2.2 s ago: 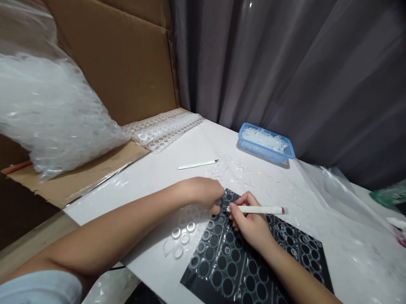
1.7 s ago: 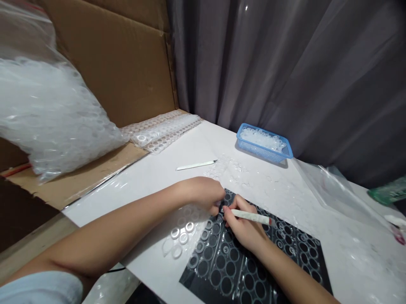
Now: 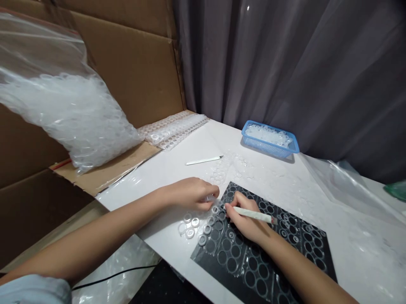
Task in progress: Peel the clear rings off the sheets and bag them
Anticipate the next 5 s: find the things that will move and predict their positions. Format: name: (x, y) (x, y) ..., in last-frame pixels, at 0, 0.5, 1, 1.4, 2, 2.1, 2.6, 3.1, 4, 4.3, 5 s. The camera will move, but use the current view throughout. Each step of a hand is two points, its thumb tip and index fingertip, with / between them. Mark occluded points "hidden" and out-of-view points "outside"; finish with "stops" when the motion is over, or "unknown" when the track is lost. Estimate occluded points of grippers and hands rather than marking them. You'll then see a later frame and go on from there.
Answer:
white craft knife: (251, 215) (254, 207) (251, 216) (252, 223) (248, 224) (248, 226) (249, 225) (249, 227) (249, 237) (260, 230) (274, 229)
bunch of clear rings: (210, 198) (215, 202) (207, 189) (212, 209) (212, 207) (212, 207) (195, 197) (190, 196) (180, 194) (209, 190) (236, 202)
left hand: (209, 203)/(213, 202) (214, 204)/(215, 208) (210, 195)/(212, 198) (213, 211)/(213, 213) (212, 213)/(209, 215) (211, 211)/(210, 214) (196, 199)/(196, 202) (206, 203)/(205, 205) (190, 181)/(188, 182) (213, 179)/(212, 180) (233, 192)/(241, 193)
right hand: (227, 204)/(235, 211) (228, 200)/(237, 209) (228, 204)/(237, 212) (226, 210)/(235, 219) (227, 212)/(234, 218) (227, 212)/(234, 218) (226, 213)/(235, 219) (227, 213)/(236, 221) (234, 211)/(235, 211) (234, 207)/(242, 204) (244, 199)/(251, 201)

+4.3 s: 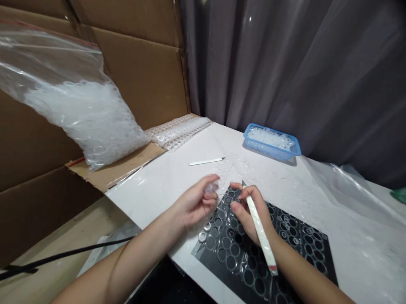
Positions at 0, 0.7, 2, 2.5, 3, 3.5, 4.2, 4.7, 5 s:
white craft knife: (259, 228) (273, 227) hidden (248, 231) (249, 233) (246, 241) (245, 245) (241, 248) (241, 246)
bunch of clear rings: (211, 188) (237, 201) (206, 196) (207, 219) (192, 202) (208, 229) (202, 239) (203, 243) (198, 230)
left hand: (215, 178)/(214, 179) (235, 191)/(242, 193) (219, 193)/(222, 189) (211, 221)/(210, 227) (207, 203)/(205, 210) (206, 231)/(205, 232) (201, 240)/(202, 241) (199, 246)/(203, 248) (199, 235)/(202, 237)
right hand: (234, 205)/(242, 203) (244, 197)/(251, 200) unknown

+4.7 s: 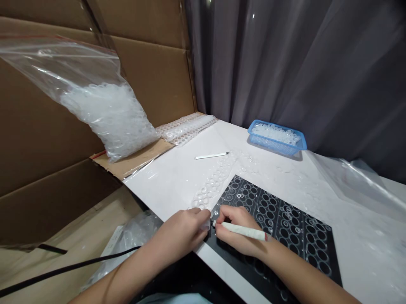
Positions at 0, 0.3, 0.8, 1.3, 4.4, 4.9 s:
bunch of clear rings: (206, 225) (201, 212) (205, 226) hidden hidden hidden
left hand: (202, 227)/(205, 229) (202, 217)/(205, 219) (202, 230)/(203, 231) (206, 224)/(212, 225) (258, 125)/(259, 123) (194, 208)/(195, 208)

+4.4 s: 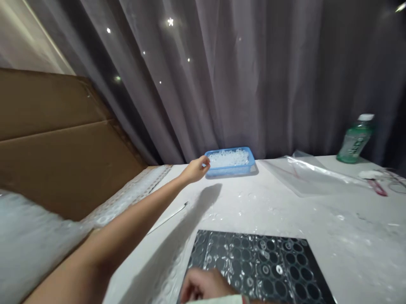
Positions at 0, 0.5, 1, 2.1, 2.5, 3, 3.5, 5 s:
white craft knife: hidden outside outside outside outside outside outside (205, 303)
left hand: (208, 167)/(208, 164) outside outside outside outside outside outside (138, 284)/outside

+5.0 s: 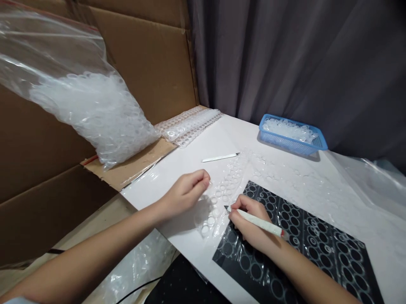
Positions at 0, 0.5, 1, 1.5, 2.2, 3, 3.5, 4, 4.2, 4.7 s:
white craft knife: (256, 221) (256, 217) (256, 212) (252, 209) (264, 188) (267, 185) (264, 183) (264, 181) stops
bunch of clear rings: hidden hidden hidden hidden hidden (223, 154) (232, 163) (222, 150) hidden hidden
left hand: (213, 183)/(207, 194) (225, 201)/(222, 204) (214, 190)/(217, 189) (226, 183)/(224, 188) (232, 179)/(229, 184) (233, 162)/(230, 167) (235, 167)/(238, 169) (229, 153)/(227, 158) (227, 155)/(227, 158) (238, 174)/(235, 176)
right hand: (235, 212)/(236, 215) (236, 206)/(238, 209) (239, 199)/(238, 201) (238, 198)/(237, 200) (243, 185)/(245, 187) (246, 181)/(248, 183) (246, 179)/(247, 181) (245, 178)/(247, 180) stops

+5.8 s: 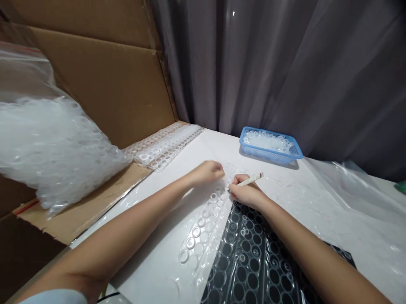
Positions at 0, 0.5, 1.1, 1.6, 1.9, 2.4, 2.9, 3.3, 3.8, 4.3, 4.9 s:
white craft knife: (246, 182) (253, 181) (251, 181) (251, 183) (250, 183) (253, 179) (252, 180) (249, 178) (257, 174) (255, 180) (257, 173)
bunch of clear rings: hidden hidden (219, 175) (221, 180) (215, 163) (219, 169) (225, 174) (219, 161) (215, 158) (219, 166) (229, 170)
left hand: (220, 172)/(220, 177) (228, 180)/(228, 181) (226, 178)/(226, 182) (223, 186)/(227, 186) (222, 165)/(222, 168) (226, 171)/(223, 172) (228, 176)/(229, 177) (228, 170)/(228, 173) (221, 154)/(217, 156) (224, 161)/(221, 164) (230, 174)/(231, 175)
right hand: (232, 189)/(235, 189) (235, 183)/(238, 182) (233, 184)/(236, 183) (233, 185)/(235, 184) (232, 186)/(235, 186) (236, 179)/(237, 177) (236, 179)/(237, 179) (234, 179)/(236, 180) (239, 174)/(241, 174) (238, 169)/(239, 173) (239, 166)/(243, 172)

